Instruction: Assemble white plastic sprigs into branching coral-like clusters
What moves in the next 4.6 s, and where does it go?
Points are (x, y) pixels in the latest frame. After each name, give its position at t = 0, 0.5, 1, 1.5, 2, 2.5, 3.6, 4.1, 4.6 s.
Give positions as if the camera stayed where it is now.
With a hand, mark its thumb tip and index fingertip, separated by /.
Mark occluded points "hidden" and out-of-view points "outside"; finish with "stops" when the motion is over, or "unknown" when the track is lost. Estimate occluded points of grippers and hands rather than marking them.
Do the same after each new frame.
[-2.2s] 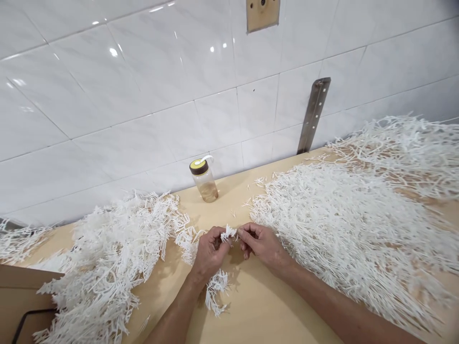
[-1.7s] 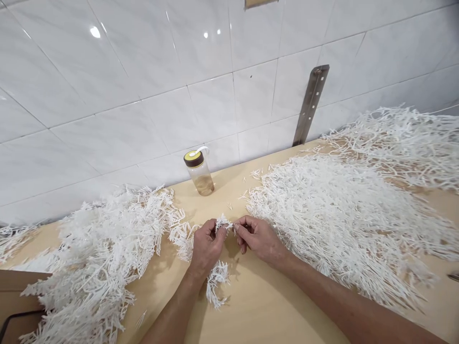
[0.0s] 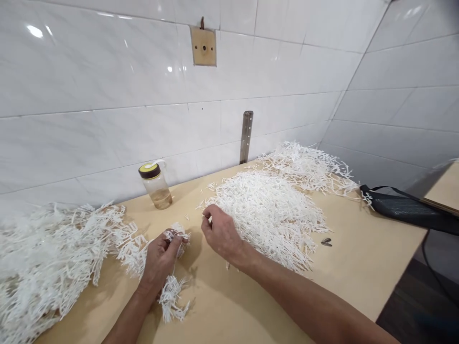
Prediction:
left hand: (182, 235)/(183, 240) (180, 236)/(182, 247) (183, 235)/(180, 247) (184, 235)/(179, 246) (179, 234)/(179, 246) (182, 236)/(182, 247) (186, 239)/(185, 243) (180, 234)/(180, 249) (183, 236)/(182, 248)
right hand: (206, 219)/(203, 218) (195, 225)/(193, 225) (188, 238)/(188, 243) (189, 240)/(193, 242) (196, 232)/(198, 232) (192, 235)/(189, 232) (194, 238)/(193, 242) (202, 224)/(200, 223) (190, 236)/(188, 239)

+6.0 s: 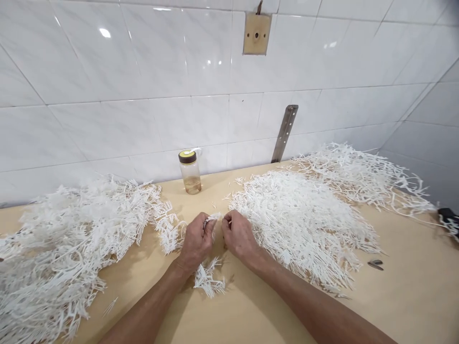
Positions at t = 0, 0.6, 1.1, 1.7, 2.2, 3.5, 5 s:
left hand: (214, 220)/(210, 230) (215, 217)/(215, 226) (220, 220)/(212, 231) (220, 222)/(214, 233) (220, 221)/(214, 235) (221, 221)/(219, 233) (228, 231)/(218, 231)
right hand: (226, 221)/(225, 223) (238, 212)/(232, 209) (224, 219)/(221, 224) (239, 214)/(235, 214) (224, 220)/(221, 224) (227, 218)/(225, 219) (220, 225)/(217, 226)

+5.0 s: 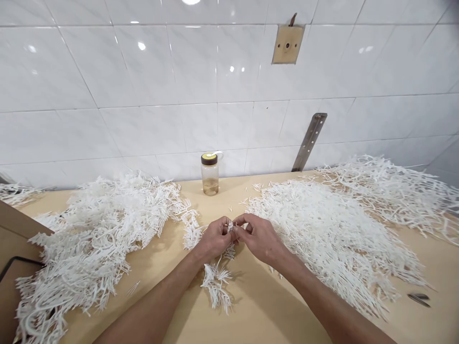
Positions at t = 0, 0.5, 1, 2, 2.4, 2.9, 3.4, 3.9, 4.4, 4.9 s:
left hand: (247, 233)/(236, 232) (237, 227)/(237, 223) (231, 219)/(233, 221) (237, 220)/(234, 230) (235, 219)/(233, 227) (236, 220)/(232, 225) (237, 219)/(233, 223) (234, 219)/(228, 228) (236, 219)/(230, 222) (239, 222)/(233, 227)
right hand: (238, 227)/(234, 227) (243, 224)/(243, 221) (239, 218)/(240, 219) (245, 212)/(243, 219) (239, 223)/(242, 224) (240, 220)/(242, 224) (242, 219)/(244, 227) (239, 221)/(242, 229) stops

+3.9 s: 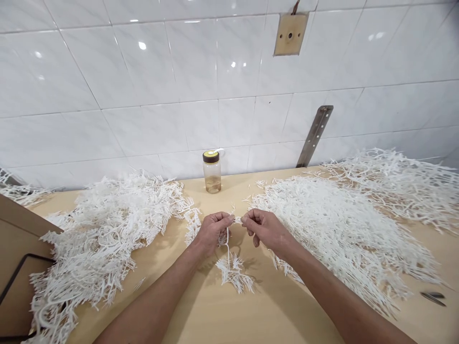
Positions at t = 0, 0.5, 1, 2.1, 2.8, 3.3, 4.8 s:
left hand: (237, 217)/(231, 225) (239, 217)/(233, 220) (242, 219)/(236, 224) (238, 216)/(232, 224) (242, 220)/(235, 227) (243, 224)/(233, 230) (241, 225)/(236, 233)

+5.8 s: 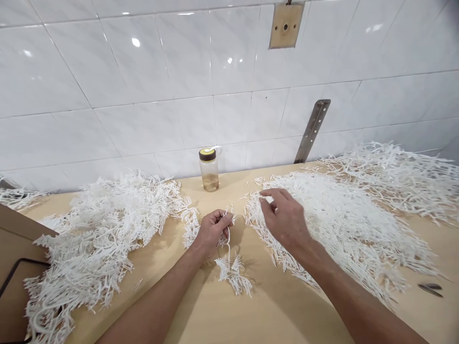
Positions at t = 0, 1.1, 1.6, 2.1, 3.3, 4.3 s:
left hand: (235, 214)/(231, 223) (234, 218)/(230, 226) (232, 214)/(229, 222) (234, 212)/(230, 221) (234, 210)/(230, 218) (228, 208)/(225, 218)
right hand: (262, 200)/(258, 197) (238, 225)/(236, 227) (244, 216)/(245, 217) (239, 218)/(237, 213) (247, 212)/(248, 212) (234, 229)/(230, 236)

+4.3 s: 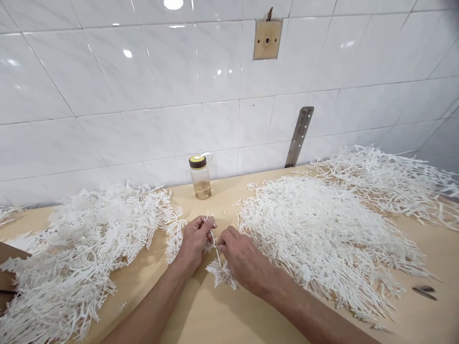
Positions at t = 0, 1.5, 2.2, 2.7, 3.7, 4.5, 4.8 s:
white plastic branching sprig cluster: (217, 250) (230, 250) (229, 250) (224, 250) (224, 247) (219, 249) (218, 244)
left hand: (218, 218)/(216, 229) (221, 228)/(227, 227) (226, 232)/(222, 237) (220, 231)/(216, 236) (220, 226)/(215, 234) (223, 229)/(220, 238) (216, 217)/(213, 230)
right hand: (225, 241)/(222, 248) (226, 224)/(233, 238) (230, 223)/(230, 236) (229, 224)/(226, 233) (223, 233)/(226, 241) (222, 233)/(225, 239) (222, 232)/(220, 233)

